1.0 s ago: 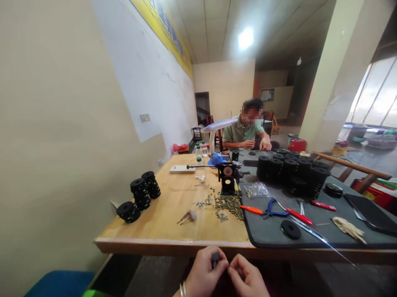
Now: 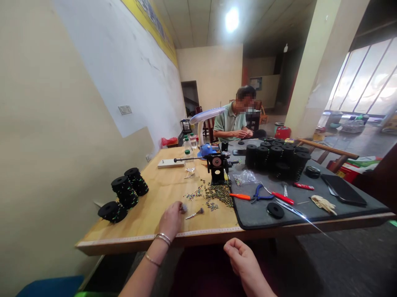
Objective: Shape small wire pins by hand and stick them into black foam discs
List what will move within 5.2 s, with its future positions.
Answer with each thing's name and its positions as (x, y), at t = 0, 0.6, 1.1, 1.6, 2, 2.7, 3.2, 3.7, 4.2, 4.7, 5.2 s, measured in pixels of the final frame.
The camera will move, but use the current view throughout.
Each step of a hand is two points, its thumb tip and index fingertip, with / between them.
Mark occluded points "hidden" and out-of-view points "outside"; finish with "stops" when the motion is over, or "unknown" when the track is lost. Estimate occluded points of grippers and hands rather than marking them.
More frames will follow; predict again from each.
fluffy grey-headed pin bundle: (184, 208) (191, 218) (220, 246) (221, 246) (221, 248) (214, 245) (213, 247) (215, 249) (218, 254) (220, 255) (218, 253)
left hand: (179, 210)/(183, 206) (196, 222)/(193, 223) (225, 254)/(225, 252) (226, 252)/(223, 254) (228, 255)/(222, 256) (223, 249)/(221, 251) (222, 248)/(217, 254) (222, 252)/(219, 256) (223, 256)/(222, 260) (225, 257)/(223, 263) (229, 256)/(226, 262)
right hand: (225, 243)/(229, 250) (226, 243)/(228, 250) (226, 244)/(228, 251) (227, 244)/(228, 252) (226, 245)/(229, 252) (226, 251)/(231, 261) (224, 251)/(231, 262) (224, 251)/(231, 262) (225, 247)/(228, 258) (226, 246)/(228, 253) (229, 243)/(230, 252)

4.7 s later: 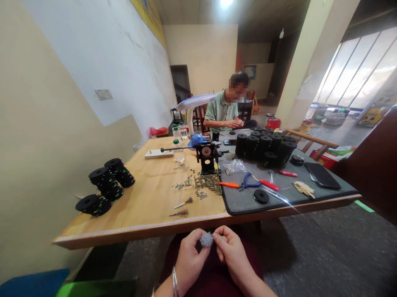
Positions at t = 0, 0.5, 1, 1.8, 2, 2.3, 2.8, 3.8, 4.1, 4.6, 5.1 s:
fluffy grey-headed pin bundle: (207, 240) (205, 238) (199, 242) (184, 226) (187, 225) (174, 208) (163, 202) (162, 198) stops
silver metal snips: (277, 195) (277, 195) (277, 195) (277, 195) (277, 195) (277, 195) (277, 195) (273, 194) (277, 194) (231, 227) (221, 227)
left hand: (211, 241)/(210, 247) (215, 240)/(212, 245) (211, 245)/(205, 249) (195, 230)/(188, 235) (200, 226)/(193, 235) (183, 210)/(181, 213) (175, 203)/(174, 202) unknown
right hand: (212, 231)/(215, 237) (216, 228)/(217, 236) (208, 248)/(212, 252) (215, 243)/(216, 251) (210, 244)/(206, 244) (205, 233)/(211, 240) (212, 230)/(215, 237) (279, 196)/(276, 196) (282, 195)/(281, 197) (235, 228)/(236, 236) (223, 227)/(227, 239)

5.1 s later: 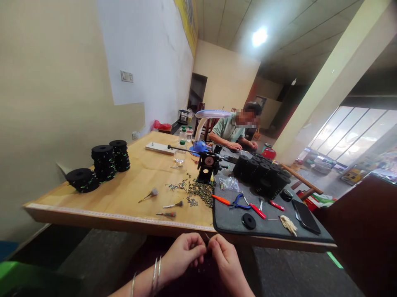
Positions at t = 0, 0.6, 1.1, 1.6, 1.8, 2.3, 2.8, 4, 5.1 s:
dark-tipped pin bundle with white stem: (175, 205) (175, 205) (170, 195) (176, 198) stops
silver metal snips: (208, 239) (234, 232) (259, 221) stops
left hand: (210, 247)/(202, 253) (203, 237)/(198, 243) (191, 207)/(185, 213) (205, 233)/(202, 241) (192, 231)/(190, 238) (146, 224)/(149, 228) (151, 246)/(159, 238) (136, 237)/(141, 225) (143, 233)/(142, 217)
right hand: (211, 239)/(211, 254) (237, 230)/(233, 237) (261, 220)/(263, 223) (222, 230)/(216, 227) (191, 236)/(187, 240) (175, 226)/(176, 231) (166, 220)/(167, 224) (146, 216)/(147, 219) (170, 218)/(168, 220)

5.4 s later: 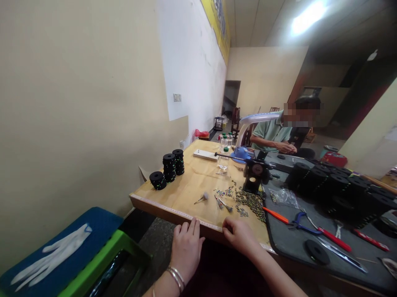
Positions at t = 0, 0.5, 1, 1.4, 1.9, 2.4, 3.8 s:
thin wire with small beads: hidden hidden hidden hidden (252, 244) (270, 241) (284, 245)
left hand: (202, 235)/(200, 220) (201, 234)/(200, 220) (201, 234)/(200, 220) (216, 235)/(217, 222) (253, 237)/(245, 245) (271, 236)/(260, 240) (289, 240)/(276, 245)
right hand: (226, 228)/(225, 231) (227, 229)/(224, 231) (228, 229)/(226, 230) (233, 233)/(231, 235) (260, 241)/(250, 247) (283, 257)/(277, 257) (285, 249)/(280, 251)

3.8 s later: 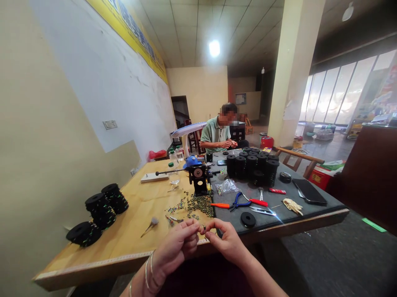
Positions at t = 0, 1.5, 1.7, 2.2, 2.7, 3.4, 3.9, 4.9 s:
right hand: (206, 233)/(205, 235) (212, 236)/(213, 244) (212, 234)/(209, 233) (210, 231)/(209, 236) (212, 237)/(211, 242) (209, 231)/(210, 236) (209, 237)/(207, 240) (208, 231)/(209, 230)

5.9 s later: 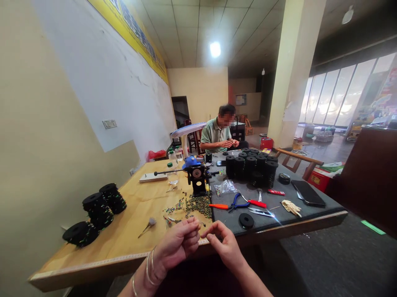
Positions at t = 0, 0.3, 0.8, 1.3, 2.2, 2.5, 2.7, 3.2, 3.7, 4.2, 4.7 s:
left hand: (200, 222)/(193, 229) (200, 222)/(192, 230) (200, 221)/(191, 231) (198, 220)/(192, 229) (201, 223)/(193, 230) (201, 222)/(193, 230) (203, 224)/(195, 231) (203, 226)/(197, 232) (203, 225)/(199, 234) (201, 226)/(195, 232) (205, 226)/(198, 235)

